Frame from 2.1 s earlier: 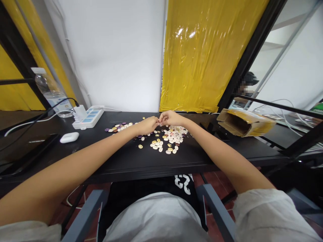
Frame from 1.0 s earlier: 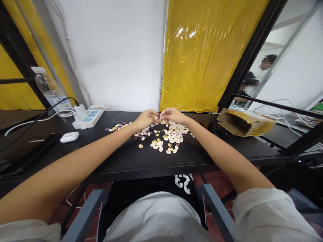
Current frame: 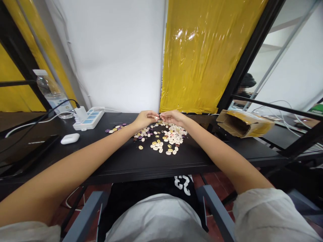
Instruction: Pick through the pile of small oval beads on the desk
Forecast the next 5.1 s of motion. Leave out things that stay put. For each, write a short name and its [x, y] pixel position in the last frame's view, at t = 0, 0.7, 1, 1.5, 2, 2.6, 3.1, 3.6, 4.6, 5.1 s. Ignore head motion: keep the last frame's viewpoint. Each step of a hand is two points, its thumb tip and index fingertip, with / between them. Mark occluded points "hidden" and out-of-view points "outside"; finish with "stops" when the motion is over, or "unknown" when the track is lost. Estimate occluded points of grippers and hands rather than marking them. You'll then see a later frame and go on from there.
left hand: [159, 121]/[159, 117] [154, 118]/[159, 119] [154, 116]/[157, 119] [158, 116]/[158, 118] [158, 117]/[160, 119] [159, 117]/[161, 118] [158, 116]/[162, 116] [158, 116]/[160, 117] [156, 118]/[157, 115] [156, 120]/[158, 117]
right hand: [162, 115]/[161, 116] [159, 117]/[160, 118] [158, 116]/[160, 118] [158, 118]/[158, 118] [158, 118]/[158, 116] [157, 118]/[160, 117] [158, 116]/[161, 115] [158, 116]/[161, 115] [158, 120]/[160, 119] [158, 122]/[160, 121]

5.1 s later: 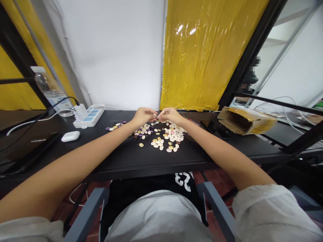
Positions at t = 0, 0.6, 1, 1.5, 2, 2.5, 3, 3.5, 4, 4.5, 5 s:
left hand: [156, 117]/[158, 115] [155, 115]/[158, 113] [152, 121]/[158, 121] [151, 123]/[157, 124] [155, 114]/[158, 111] [157, 116]/[157, 112] [158, 116]/[158, 115] [159, 117]/[159, 115] [158, 118]/[162, 116] stops
right hand: [159, 119]/[160, 118] [157, 120]/[158, 119] [159, 117]/[161, 117] [159, 118]/[161, 117] [158, 120]/[159, 119] [158, 121]/[158, 120] [158, 120]/[158, 120] [158, 120]/[159, 120] [158, 120]/[160, 118] [159, 118]/[162, 112] [159, 117]/[163, 111]

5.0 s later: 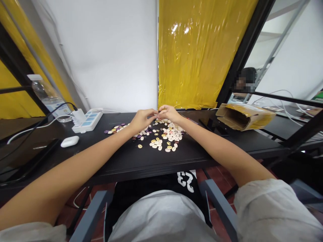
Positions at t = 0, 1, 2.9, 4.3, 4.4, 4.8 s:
left hand: [158, 117]/[161, 115] [155, 118]/[160, 117] [166, 140]/[169, 142] unknown
right hand: [157, 118]/[160, 111] [156, 117]/[158, 115] [173, 124]/[172, 125] [173, 122]/[173, 125] [174, 121]/[173, 124] [171, 115]/[172, 120]

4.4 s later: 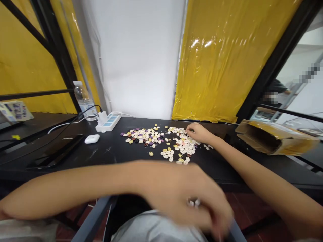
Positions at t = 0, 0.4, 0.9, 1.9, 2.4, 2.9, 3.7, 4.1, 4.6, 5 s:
left hand: [194, 191]/[205, 214] [166, 154]/[170, 149] [165, 150]/[167, 148] [170, 130]/[171, 128] [174, 127]/[173, 127] [173, 127]/[172, 126] [171, 127]/[171, 126] [172, 128]/[171, 125] stops
right hand: [188, 131]/[187, 134] [186, 125]/[186, 130] [170, 128]/[172, 130] [176, 121]/[176, 123] [173, 124]/[174, 123] [172, 124]/[175, 125] [171, 127]/[176, 125] [172, 127]/[177, 125] [174, 129]/[177, 127] [175, 128]/[174, 124]

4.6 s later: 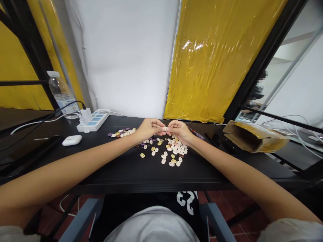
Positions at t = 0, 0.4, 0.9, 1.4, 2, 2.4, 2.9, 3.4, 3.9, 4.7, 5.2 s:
left hand: [167, 129]/[165, 128] [166, 128]/[166, 125] [166, 129]/[166, 127] [152, 121]/[153, 127] [150, 126]/[148, 128] [160, 129]/[164, 123] [164, 129]/[165, 128] [163, 128]/[163, 127] [164, 129]/[164, 128] [151, 142]/[153, 144] [151, 143]/[152, 145]
right hand: [167, 130]/[169, 127] [167, 129]/[167, 125] [165, 131]/[166, 127] [162, 133]/[163, 133] [158, 146]/[158, 148] [165, 126]/[166, 130] [164, 128]/[165, 131] [176, 145]/[171, 142] [173, 142]/[172, 143] [169, 134]/[166, 132] [169, 135]/[166, 132]

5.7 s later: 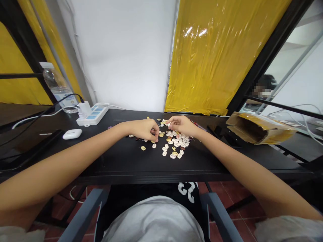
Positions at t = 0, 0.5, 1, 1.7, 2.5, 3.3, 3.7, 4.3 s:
yellow and cream oval bead: hidden hidden hidden hidden [162, 123] [163, 122] [162, 120] [159, 117]
left hand: [156, 140]/[155, 141] [155, 140]/[154, 143] [160, 130]/[158, 133] [163, 129]/[157, 133] [164, 124]/[160, 128] [167, 122]/[163, 126] [165, 117]/[162, 124] [163, 118]/[163, 115]

